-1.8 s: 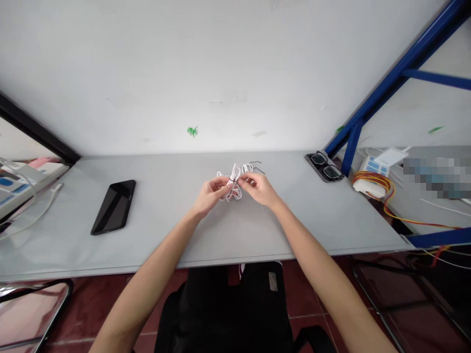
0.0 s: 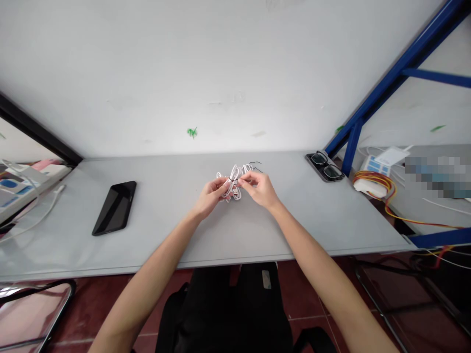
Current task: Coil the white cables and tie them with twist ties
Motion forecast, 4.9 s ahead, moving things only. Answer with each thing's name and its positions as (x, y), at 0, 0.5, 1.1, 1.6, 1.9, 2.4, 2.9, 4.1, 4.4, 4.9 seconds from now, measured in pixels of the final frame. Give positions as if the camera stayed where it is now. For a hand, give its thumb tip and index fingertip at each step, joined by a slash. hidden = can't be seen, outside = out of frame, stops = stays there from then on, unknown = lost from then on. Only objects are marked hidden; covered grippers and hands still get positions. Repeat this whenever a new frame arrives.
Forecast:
white coiled cable: (232, 179) (235, 183) (226, 181) (227, 178) (230, 175) (242, 174) (240, 178) (242, 173) stops
white coiled cable: (237, 193) (237, 193) (237, 193) (237, 193) (237, 193) (237, 193) (232, 187) (238, 178) (238, 175) (232, 177)
black twist tie: (234, 180) (236, 189) (265, 162) (261, 169) (265, 171) stops
black twist tie: hidden hidden (237, 186) hidden hidden hidden hidden (236, 178) (237, 175) (233, 182)
left hand: (231, 182)/(235, 186) (232, 187)/(230, 197) (227, 178)/(228, 183) (227, 178)/(231, 180) (229, 182)/(238, 180) (236, 195)/(244, 189) (231, 198)/(235, 194) (232, 189)/(231, 184) (234, 191)/(237, 183) (237, 189)/(234, 186)
right hand: (238, 181)/(239, 185) (238, 190)/(239, 193) (271, 164)/(269, 168) (264, 167)/(267, 160) (228, 197)/(221, 178) (242, 182)/(238, 172) (239, 187)/(236, 178) (242, 176)/(238, 183) (239, 173)/(240, 185) (233, 181)/(241, 191)

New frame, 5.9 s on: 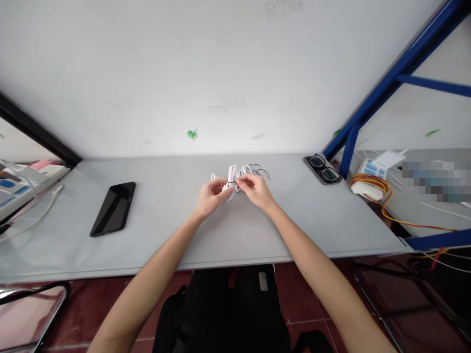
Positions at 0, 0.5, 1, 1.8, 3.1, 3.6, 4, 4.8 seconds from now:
black twist tie: (233, 182) (234, 187) (232, 182) (231, 181) (233, 180) (233, 180) (235, 183) (261, 169)
right hand: (237, 181)/(238, 187) (237, 187)/(237, 189) (236, 181)/(236, 187) (236, 183)/(235, 187) (235, 182)/(237, 186) (235, 182)/(237, 186) (237, 184)/(235, 190) (260, 171)/(262, 166)

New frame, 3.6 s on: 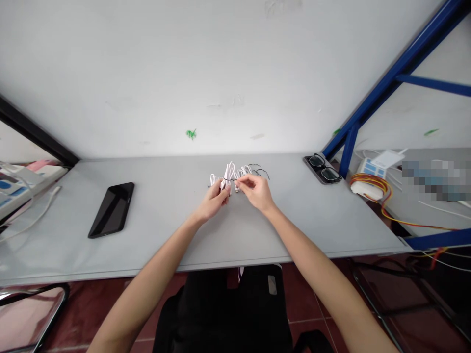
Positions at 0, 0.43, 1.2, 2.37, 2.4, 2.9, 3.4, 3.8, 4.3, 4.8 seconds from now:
white coiled cable: hidden hidden hidden (222, 188) (222, 188) (224, 183) (229, 183) (231, 179) (235, 180) (239, 182)
black twist tie: (233, 180) (235, 184) (261, 170) hidden hidden hidden hidden hidden hidden hidden
black twist tie: hidden hidden hidden (223, 187) (223, 187) (225, 183) (231, 181) (232, 181) (234, 183) (237, 187)
left hand: (233, 186)/(228, 193) (229, 191)/(230, 190) (227, 190)/(227, 188) (227, 196)/(218, 195) (227, 196)/(218, 196) (225, 193)/(219, 197) (230, 194)/(224, 194) (235, 188)/(232, 185) stops
right hand: (235, 183)/(237, 186) (237, 185)/(235, 190) (260, 171)/(262, 166) (231, 192)/(226, 182) (231, 192)/(226, 183) (232, 185)/(230, 183) (235, 179)/(238, 191) (236, 180)/(238, 188) (237, 181)/(239, 189) (239, 188)/(243, 190)

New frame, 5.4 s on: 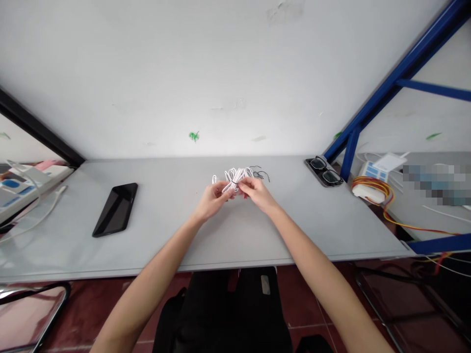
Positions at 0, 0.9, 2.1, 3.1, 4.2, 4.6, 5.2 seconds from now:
white coiled cable: (214, 179) (214, 179) (214, 179) (214, 179) (219, 178) (225, 178) (233, 183)
black twist tie: (235, 182) (237, 186) (258, 173) (260, 175) hidden hidden hidden
black twist tie: hidden hidden hidden hidden (219, 177) (228, 175) (235, 182)
left hand: (236, 189)/(237, 190) (236, 190)/(234, 190) (229, 191)/(228, 192) (223, 187)/(221, 188) (224, 181)/(221, 183) (227, 181)/(233, 181) (231, 186)/(236, 184)
right hand: (237, 184)/(239, 190) (240, 184)/(241, 190) (255, 170)/(254, 174) (261, 179)/(259, 177) (230, 204)/(226, 204) (238, 180)/(236, 180) (238, 184)/(240, 193)

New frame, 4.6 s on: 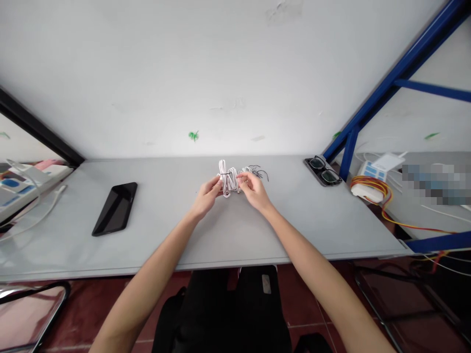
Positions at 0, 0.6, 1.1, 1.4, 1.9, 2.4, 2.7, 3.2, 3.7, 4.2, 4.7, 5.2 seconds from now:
white coiled cable: (224, 177) (232, 182) (232, 185) (233, 180) (230, 185) (235, 183) (230, 185) (236, 182) (230, 181) (230, 180) (231, 181) (237, 187)
black twist tie: (227, 175) (234, 181) (233, 184) (234, 186) (233, 183) (235, 188) (233, 184) (235, 188) (233, 183) (233, 183) (233, 184) (247, 181)
left hand: (226, 180)/(232, 180) (230, 185)/(235, 184) (233, 187)/(236, 191) (234, 189)/(231, 186) (233, 187)/(232, 193) (235, 191)/(233, 189) (231, 187)/(232, 193) (236, 191)/(234, 188) (231, 186)/(233, 187) (232, 186)/(232, 184) (233, 187)/(233, 185) (233, 190)/(236, 197)
right hand: (237, 180)/(235, 179) (237, 183)/(239, 192) (237, 186)/(235, 191) (236, 184)/(237, 189) (236, 186)/(237, 190) (236, 187)/(238, 191) (237, 185)/(238, 190) (237, 184)/(237, 190) (236, 185)/(237, 189) (234, 185)/(232, 187) (238, 179)/(236, 185) (239, 180)/(242, 184)

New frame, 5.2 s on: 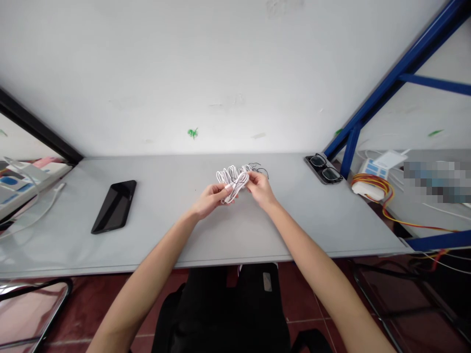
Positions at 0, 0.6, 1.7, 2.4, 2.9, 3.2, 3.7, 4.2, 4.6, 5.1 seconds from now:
white coiled cable: (236, 185) (222, 180) (217, 183) stops
black twist tie: (247, 178) (258, 166) (259, 174) hidden hidden hidden hidden hidden hidden hidden
left hand: (233, 188)/(236, 195) (219, 182)/(216, 192) (211, 190)/(210, 180) (206, 197)/(201, 183) (206, 194)/(202, 183) (212, 181)/(213, 182) (211, 179)/(214, 181) stops
right hand: (239, 178)/(241, 182) (263, 163)/(260, 167) (263, 178)/(260, 175) (258, 194)/(261, 181) (260, 192)/(260, 182) (254, 183)/(253, 176) (251, 183)/(251, 184) (249, 185)/(250, 184) (250, 183)/(250, 185) (250, 176)/(255, 181)

